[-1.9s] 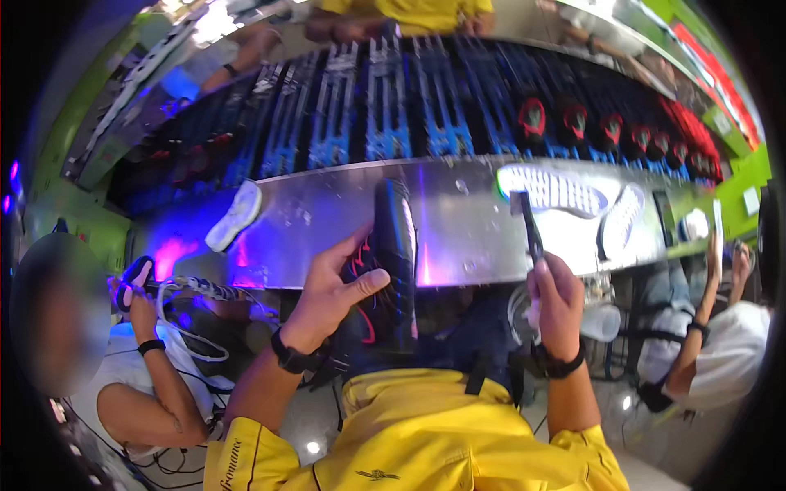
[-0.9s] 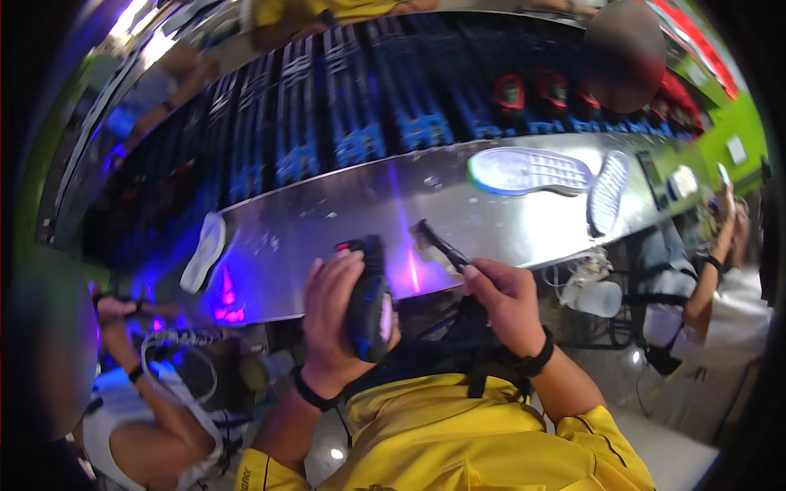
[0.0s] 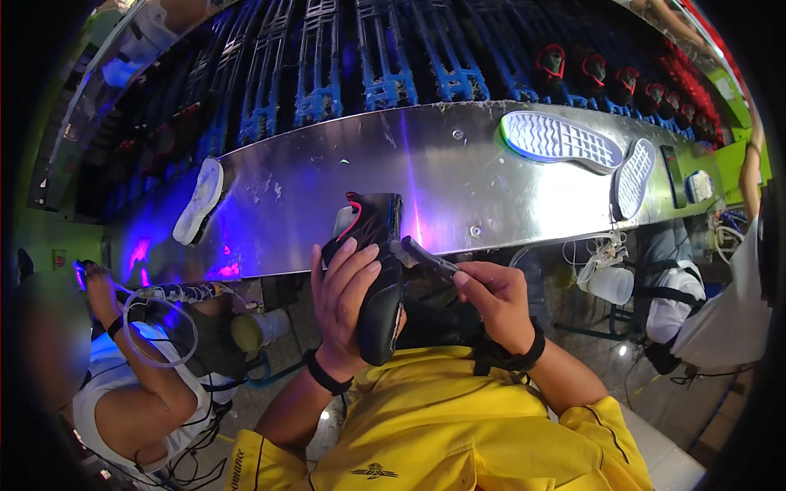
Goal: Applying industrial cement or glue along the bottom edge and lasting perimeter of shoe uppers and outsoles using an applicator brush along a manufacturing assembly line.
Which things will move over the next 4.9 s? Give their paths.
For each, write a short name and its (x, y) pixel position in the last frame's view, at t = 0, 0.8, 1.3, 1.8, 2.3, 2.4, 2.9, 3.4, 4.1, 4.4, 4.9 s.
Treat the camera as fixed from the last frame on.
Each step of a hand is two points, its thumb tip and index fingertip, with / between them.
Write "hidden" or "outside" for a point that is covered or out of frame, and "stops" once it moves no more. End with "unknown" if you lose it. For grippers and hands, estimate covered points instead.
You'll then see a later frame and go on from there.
black-handled glue brush: (432, 260) (445, 287) (488, 289) (482, 204) (438, 197) (431, 205) (449, 199) (469, 236) (500, 273) (518, 244) (528, 238)
black shoe upper with red trim: (375, 273) (381, 280) (414, 260) (403, 195) (367, 151) (360, 150) (376, 238) (396, 274) (381, 268) (409, 263) (421, 269)
left hand: (394, 292)/(372, 266) (401, 291)/(376, 251) (421, 261)/(400, 198) (405, 222)/(391, 157) (374, 205)/(363, 147) (366, 202)/(351, 132) (384, 254)/(334, 167) (403, 289)/(365, 190) (341, 216)/(352, 188) (340, 219)/(383, 227) (372, 264)/(411, 266)
right hand: (454, 274)/(447, 271) (466, 306)/(458, 299) (508, 313)/(502, 295) (516, 229)/(512, 207) (458, 218)/(457, 202) (453, 227)/(454, 212) (481, 225)/(476, 215) (501, 261)/(499, 244) (546, 295)/(542, 275) (576, 264)/(574, 233) (583, 255)/(585, 216)

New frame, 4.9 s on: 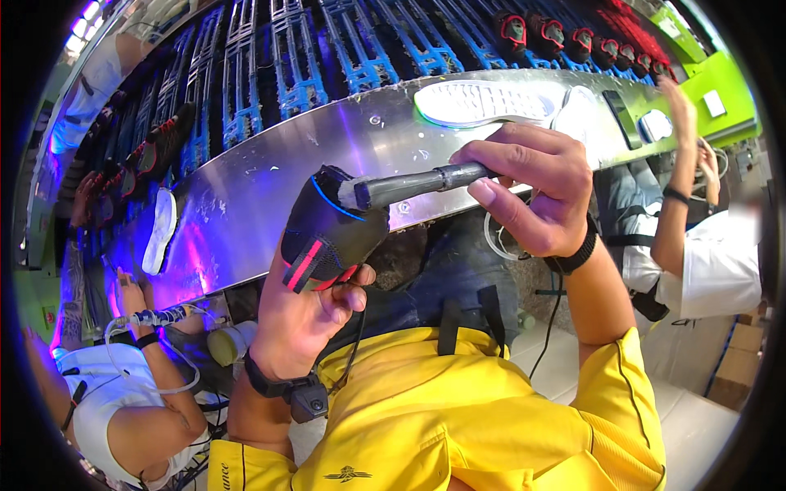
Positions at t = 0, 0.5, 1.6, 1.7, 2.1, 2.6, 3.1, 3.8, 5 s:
black-handled glue brush: (411, 185) (441, 188) (453, 167) (452, 168) (452, 175) (444, 190) (544, 165) (506, 124) (457, 116)
black shoe upper with red trim: (334, 228) (331, 230) (350, 213) (351, 214) (357, 223) (375, 204) (454, 30) (481, 35) (481, 35)
left hand: (307, 235)/(342, 233) (313, 242)/(352, 247) (318, 219)/(367, 227) (321, 220)/(368, 228) (339, 229)/(383, 234) (320, 203)/(368, 184) (465, 40)/(450, 9) (272, 199)/(264, 163) (293, 211)/(261, 185)
right hand: (473, 192)/(465, 156) (480, 197)/(474, 165) (488, 180)/(481, 152) (486, 181)/(479, 153) (474, 188)/(468, 169) (463, 207)/(465, 193) (529, 194)/(521, 185) (491, 159)/(506, 128) (445, 203)/(454, 209)

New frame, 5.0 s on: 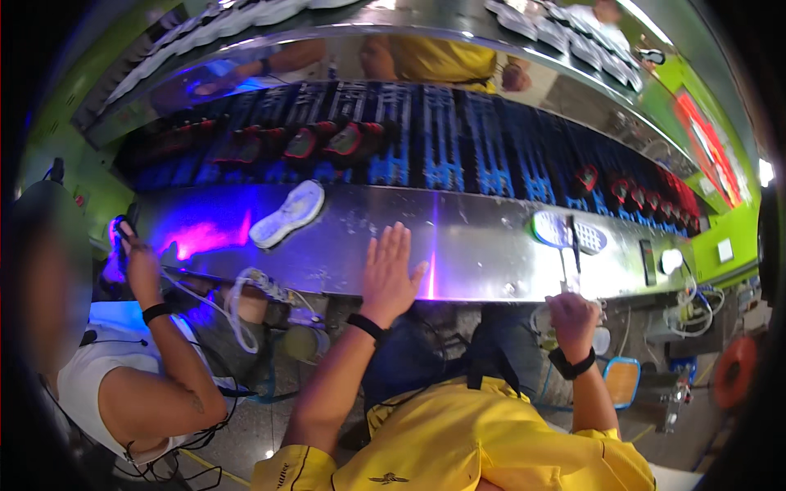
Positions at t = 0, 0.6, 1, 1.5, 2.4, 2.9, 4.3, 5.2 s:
black shoe upper with red trim: (309, 141) (309, 141) (309, 141) (309, 141) (309, 141) (327, 138) (455, 253) (507, 326)
left hand: (420, 263)/(401, 229) (416, 261)/(405, 230) (405, 259)/(395, 229) (423, 241)/(409, 209) (364, 177)/(354, 172) (330, 145)/(327, 132) (445, 273)/(444, 234) (489, 347)/(502, 308)
right hand: (549, 297)/(552, 304) (559, 341)/(555, 321) (563, 310)/(563, 313) (542, 333)/(537, 328) (530, 344)/(526, 340) (508, 344)/(502, 342) (517, 360)/(513, 354) (514, 366)/(508, 358)

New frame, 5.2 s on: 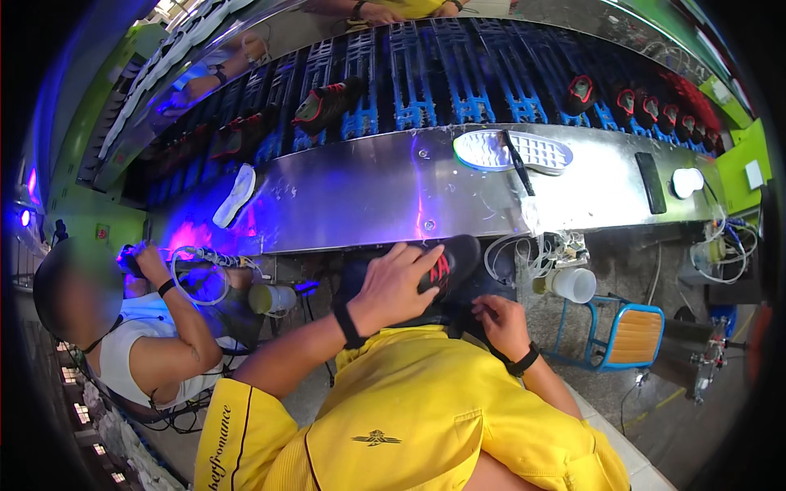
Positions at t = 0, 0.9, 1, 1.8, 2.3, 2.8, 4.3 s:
black-handled glue brush: (518, 163) (518, 163) (518, 163) (534, 148) (441, 185) (387, 214) (364, 237)
black shoe upper with red trim: (445, 266) (330, 247) (323, 245) (312, 218) (314, 190) (310, 230) (307, 240)
left hand: (429, 290)/(437, 245) (306, 246)/(335, 231) (313, 247)/(336, 227) (324, 212)/(342, 202) (343, 219)/(317, 174) (342, 255)/(322, 230) (336, 260)/(315, 238)
right hand: (484, 312)/(476, 302) (478, 243)/(485, 254) (496, 234)/(501, 239) (545, 171)/(529, 172) (453, 211)/(456, 201) (397, 227)/(398, 234) (379, 247)/(380, 253)

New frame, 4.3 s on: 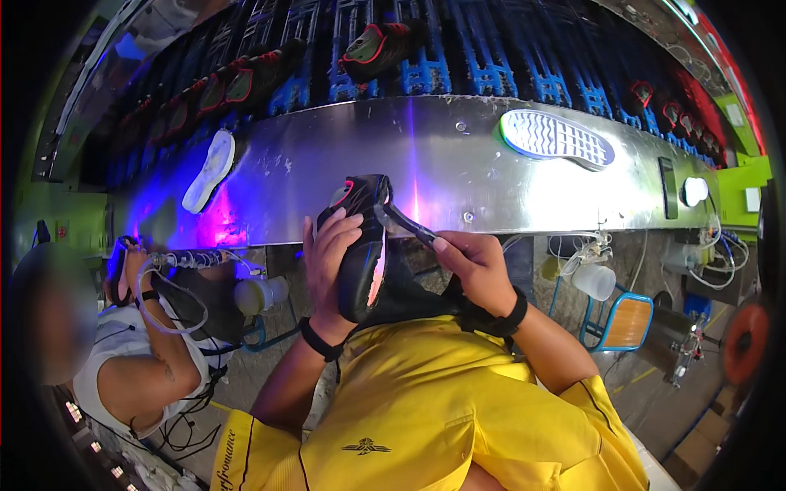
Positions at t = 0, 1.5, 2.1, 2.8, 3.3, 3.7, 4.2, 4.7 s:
black-handled glue brush: (411, 226) (471, 188) (420, 173) (426, 173) (436, 186) (423, 232) (432, 239) (423, 197)
black shoe upper with red trim: (361, 245) (406, 172) (361, 130) (362, 191) (373, 221) (350, 209) (348, 201) (360, 199)
left hand: (379, 259)/(356, 232) (388, 193)/(390, 136) (363, 179)/(358, 130) (356, 210)/(328, 146) (370, 249)/(347, 167) (345, 225)/(330, 154) (324, 183)/(323, 146) (318, 184)/(347, 184)
right hand: (436, 241)/(430, 246) (501, 213)/(498, 192) (435, 194)/(431, 181) (455, 198)/(450, 194) (463, 214)/(463, 203) (457, 251)/(457, 237) (474, 260)/(472, 245) (489, 218)/(489, 193)

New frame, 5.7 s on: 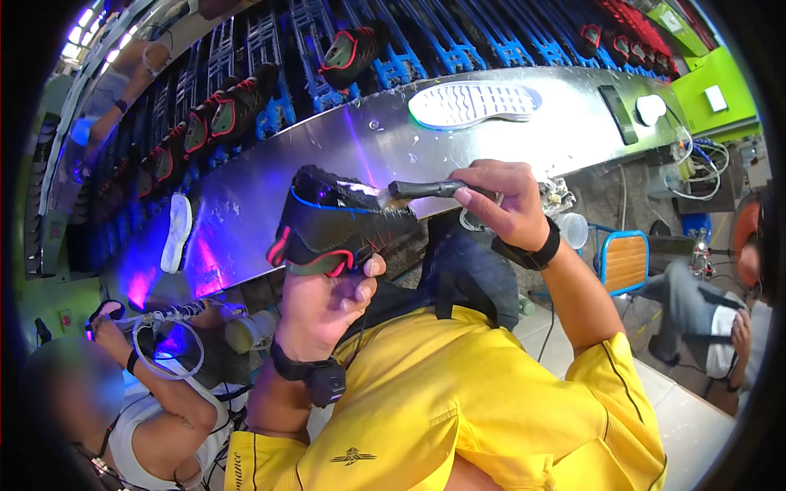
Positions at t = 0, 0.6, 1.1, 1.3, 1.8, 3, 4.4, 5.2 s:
black-handled glue brush: (426, 189) (415, 177) (480, 13) (476, 4) (447, 83) (373, 206) (341, 272) (379, 253)
black shoe upper with red trim: (341, 225) (302, 173) (290, 74) (293, 71) (281, 83) stops
black shoe upper with red trim: (200, 129) (200, 129) (200, 129) (200, 129) (199, 122) (255, 238) (291, 289) (310, 247)
left hand: (324, 231)/(365, 237) (290, 180)/(306, 147) (302, 84)/(298, 55) (306, 89)/(298, 58) (218, 101)/(208, 89) (290, 251)/(240, 216) (312, 294)/(277, 276) (316, 263)/(284, 215)
right hand: (457, 196)/(452, 181) (442, 193)/(440, 189) (513, 22)/(502, 48) (511, 9)/(506, 38) (481, 96)/(463, 116) (400, 225)/(409, 241) (364, 282)/(367, 287) (406, 275)/(402, 256)

